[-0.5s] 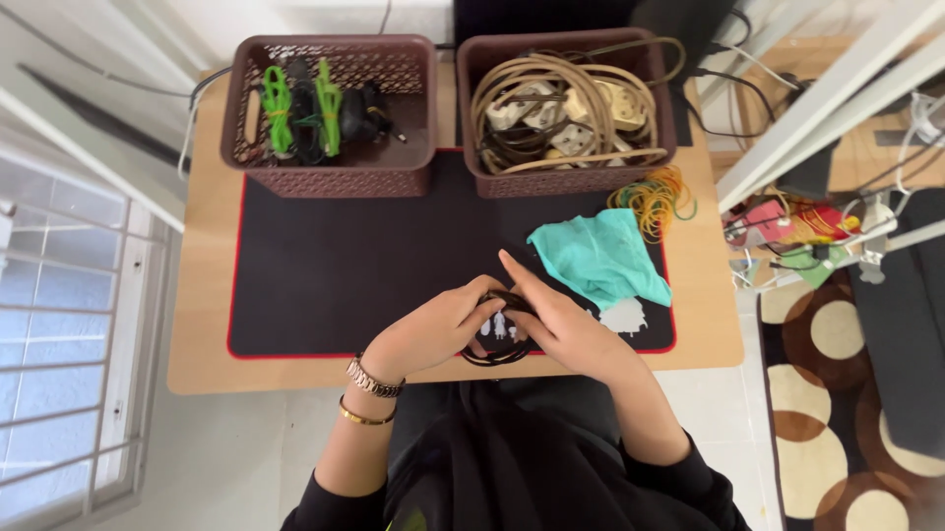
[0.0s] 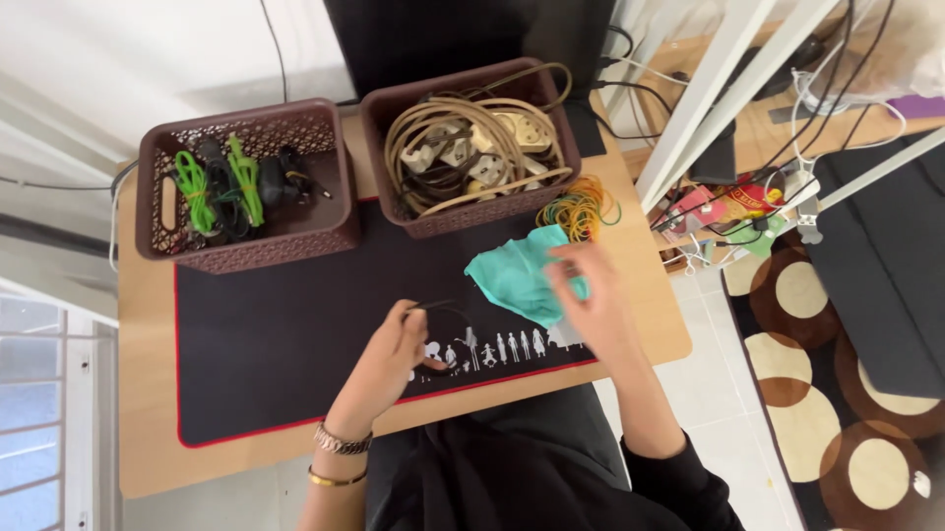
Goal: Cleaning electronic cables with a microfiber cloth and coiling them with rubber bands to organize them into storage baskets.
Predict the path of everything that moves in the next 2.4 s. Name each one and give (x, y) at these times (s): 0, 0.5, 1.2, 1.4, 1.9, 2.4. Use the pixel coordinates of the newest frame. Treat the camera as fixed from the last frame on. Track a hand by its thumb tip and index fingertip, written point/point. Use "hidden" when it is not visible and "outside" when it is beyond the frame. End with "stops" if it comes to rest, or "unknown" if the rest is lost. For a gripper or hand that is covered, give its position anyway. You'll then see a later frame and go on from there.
coiled black cable: (437, 336) (437, 327) (442, 318) (452, 326) (456, 356) (457, 345)
yellow rubber band: hidden hidden (499, 323) (477, 320) (452, 341) (460, 340)
left hand: (427, 320)/(436, 326) (412, 306)/(426, 322) (410, 301)/(425, 313) (423, 309)/(436, 321) (450, 335)/(451, 325) (434, 332)/(451, 320)
right hand: (541, 280)/(543, 261) (592, 249)/(596, 244) (492, 347)/(530, 264) (473, 358)/(503, 265) (457, 377)/(473, 285) (461, 373)/(481, 281)

